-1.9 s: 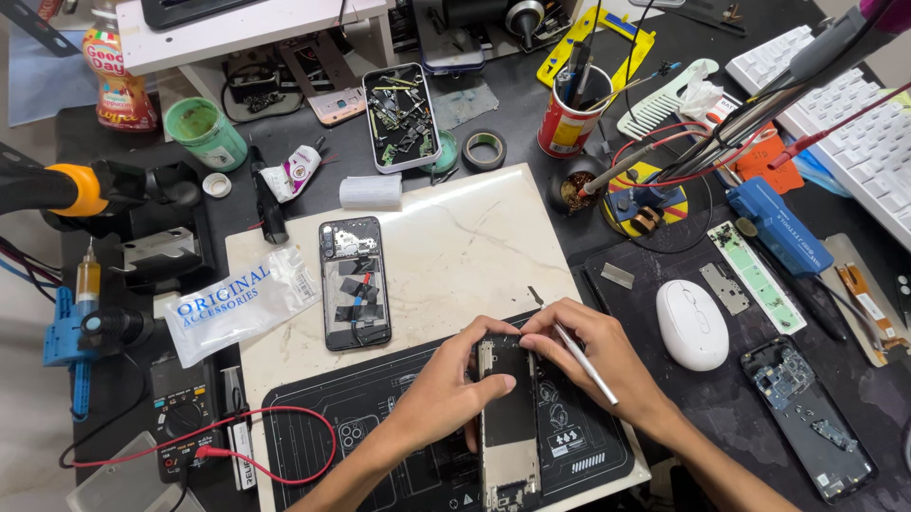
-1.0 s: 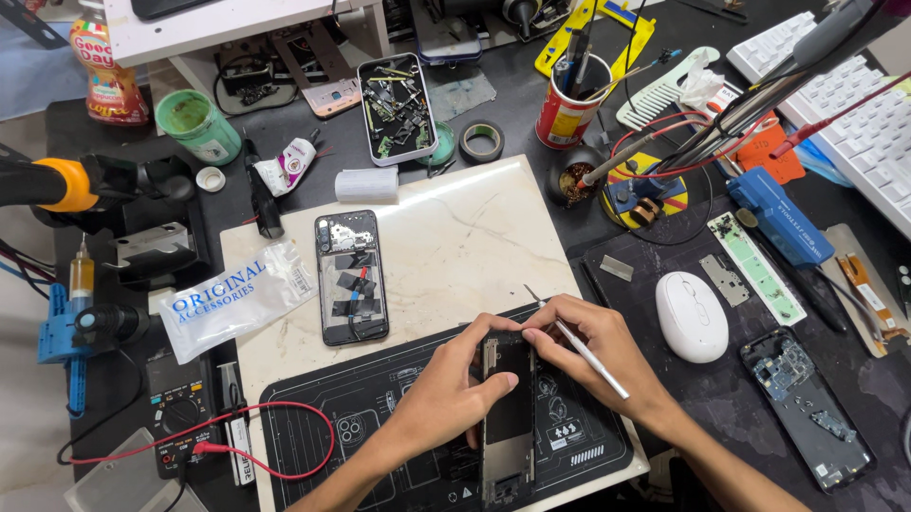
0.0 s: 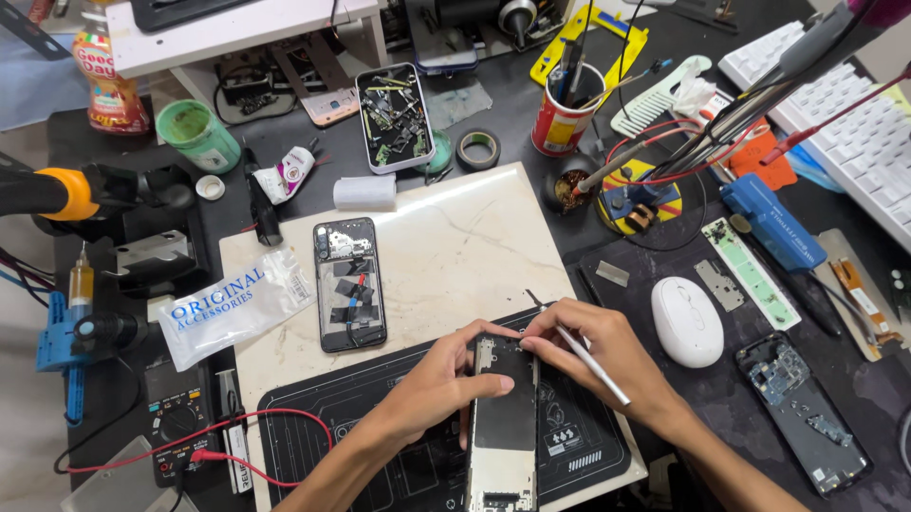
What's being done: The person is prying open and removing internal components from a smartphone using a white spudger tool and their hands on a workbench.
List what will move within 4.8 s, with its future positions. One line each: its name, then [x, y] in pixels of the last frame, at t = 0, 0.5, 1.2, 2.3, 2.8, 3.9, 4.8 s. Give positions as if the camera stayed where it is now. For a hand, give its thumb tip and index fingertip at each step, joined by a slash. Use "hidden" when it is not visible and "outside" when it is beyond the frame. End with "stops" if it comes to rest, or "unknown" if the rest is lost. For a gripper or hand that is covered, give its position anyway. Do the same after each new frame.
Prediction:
black and silver phone frame: [504, 427] [510, 422] [516, 419] [506, 406] [507, 402] [504, 418] [502, 410]
silver-white spudger tool: [579, 348] [565, 349] [561, 347] [580, 329] [584, 362] [566, 346] [541, 345]
left hand: [510, 384]/[522, 340] [508, 369]/[512, 329] [512, 367]/[515, 332] [502, 361]/[493, 328] [500, 364]/[490, 326] [510, 382]/[511, 338] [503, 370]/[493, 324]
right hand: [529, 346]/[533, 337] [528, 338]/[530, 327] [530, 337]/[537, 321] [551, 301]/[557, 306] [555, 330]/[540, 300] [530, 343]/[531, 330] [518, 338]/[523, 324]

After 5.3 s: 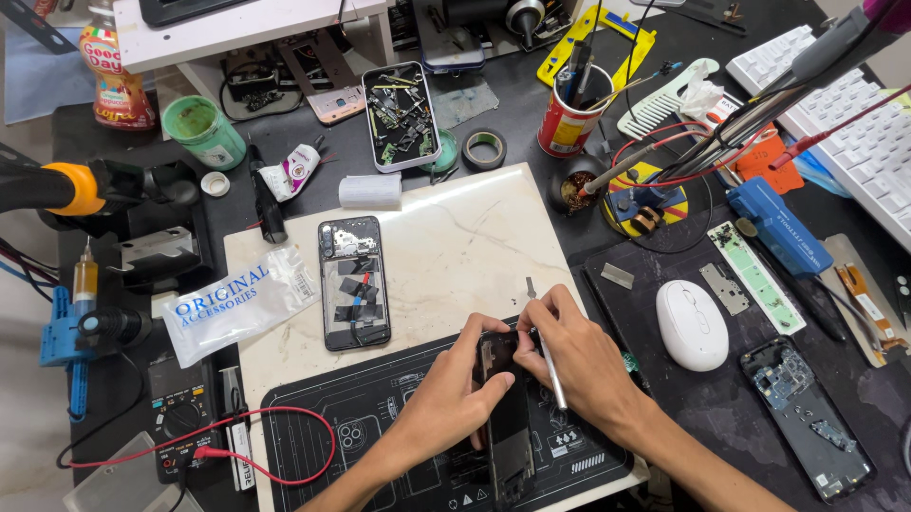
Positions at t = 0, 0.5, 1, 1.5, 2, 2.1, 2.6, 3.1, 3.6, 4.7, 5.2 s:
silver-white spudger tool: [545, 347] [546, 344] [545, 343] [547, 338] [555, 331] [546, 329] [556, 332] [554, 345] [557, 334] [551, 399] [551, 401]
left hand: [510, 380]/[506, 332] [507, 378]/[504, 333] [505, 377]/[502, 332] [506, 374]/[501, 325] [501, 367]/[501, 318] [502, 367]/[501, 316] [503, 368]/[500, 317] [509, 377]/[506, 326] [500, 366]/[497, 318] [484, 374]/[477, 324] [484, 374]/[478, 325]
right hand: [519, 349]/[531, 331] [520, 347]/[531, 330] [517, 354]/[531, 334] [526, 336]/[533, 324] [523, 315]/[528, 310] [509, 340]/[514, 314] [519, 330]/[521, 318] [522, 341]/[529, 329] [521, 326]/[528, 314] [521, 378]/[529, 364] [521, 384]/[529, 372]

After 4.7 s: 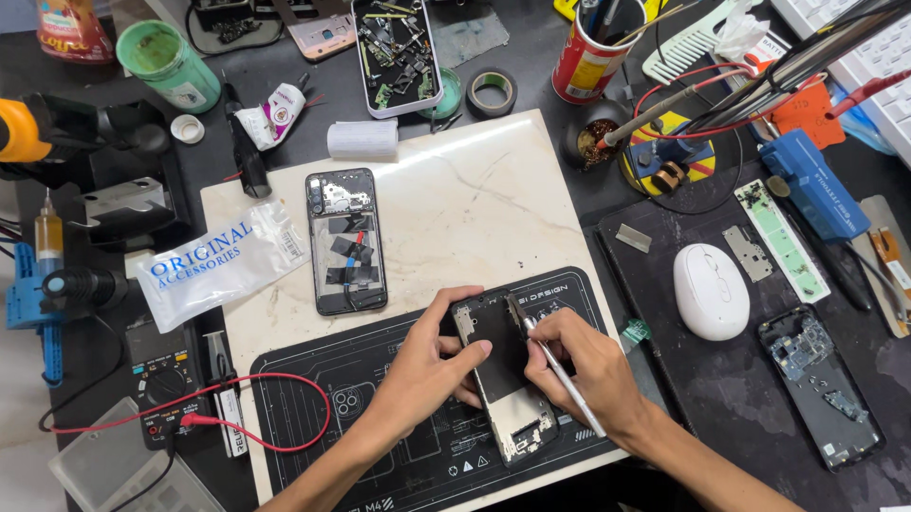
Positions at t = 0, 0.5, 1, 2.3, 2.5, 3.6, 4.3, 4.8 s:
black and silver phone frame: [504, 377] [505, 375] [507, 378] [509, 379] [507, 376] [470, 361] [473, 354] [469, 350]
left hand: [488, 345]/[480, 291] [487, 345]/[482, 292] [489, 346]/[483, 291] [500, 346]/[489, 290] [497, 343]/[488, 290] [494, 337]/[449, 271] [509, 368]/[454, 273] [503, 366]/[457, 267]

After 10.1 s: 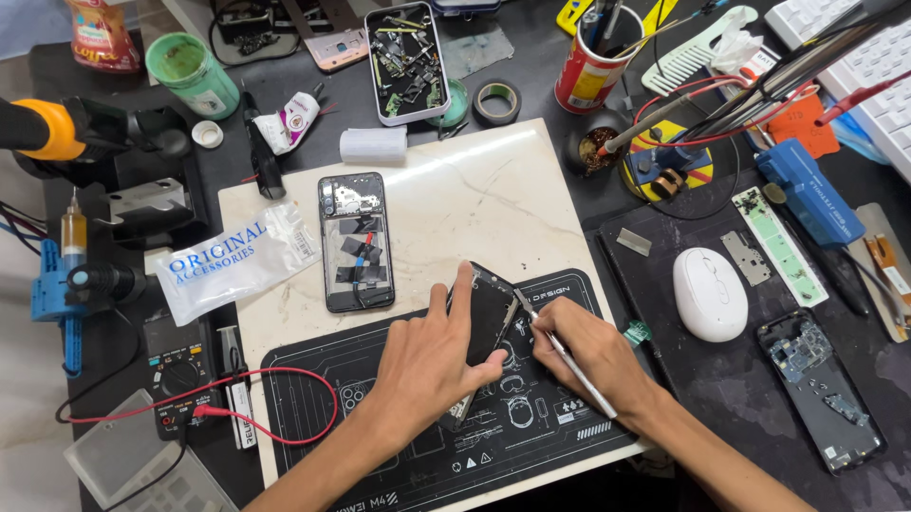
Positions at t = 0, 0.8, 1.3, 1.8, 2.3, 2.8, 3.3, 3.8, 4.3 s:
black and silver phone frame: [471, 347] [479, 353] [485, 363] [484, 364] [475, 354] [477, 358] [502, 371] [496, 367] [481, 359]
silver-white spudger tool: [565, 356] [565, 363] [562, 374] [558, 371] [566, 358] [564, 355] [570, 364] [570, 363] [572, 352]
left hand: [503, 360]/[456, 267] [512, 363]/[456, 274] [521, 364]/[456, 278] [519, 366]/[453, 284] [513, 364]/[453, 276] [504, 350]/[458, 277] [502, 344]/[480, 281] [497, 333]/[476, 274] [486, 329]/[472, 272]

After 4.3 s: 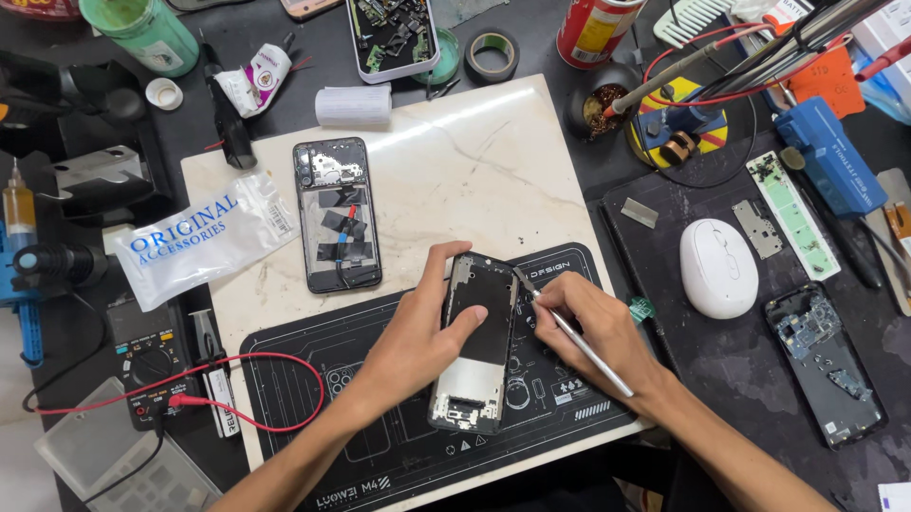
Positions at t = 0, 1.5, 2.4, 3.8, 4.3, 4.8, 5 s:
silver-white spudger tool: [572, 334] [566, 355] [593, 376] [561, 347] [564, 338] [582, 325] [587, 345]
right hand: [537, 317]/[544, 305] [537, 335]/[549, 323] [570, 346]/[590, 330] [531, 317]/[541, 307] [530, 322]/[539, 301] [545, 300]/[550, 285] [545, 311]/[550, 301]

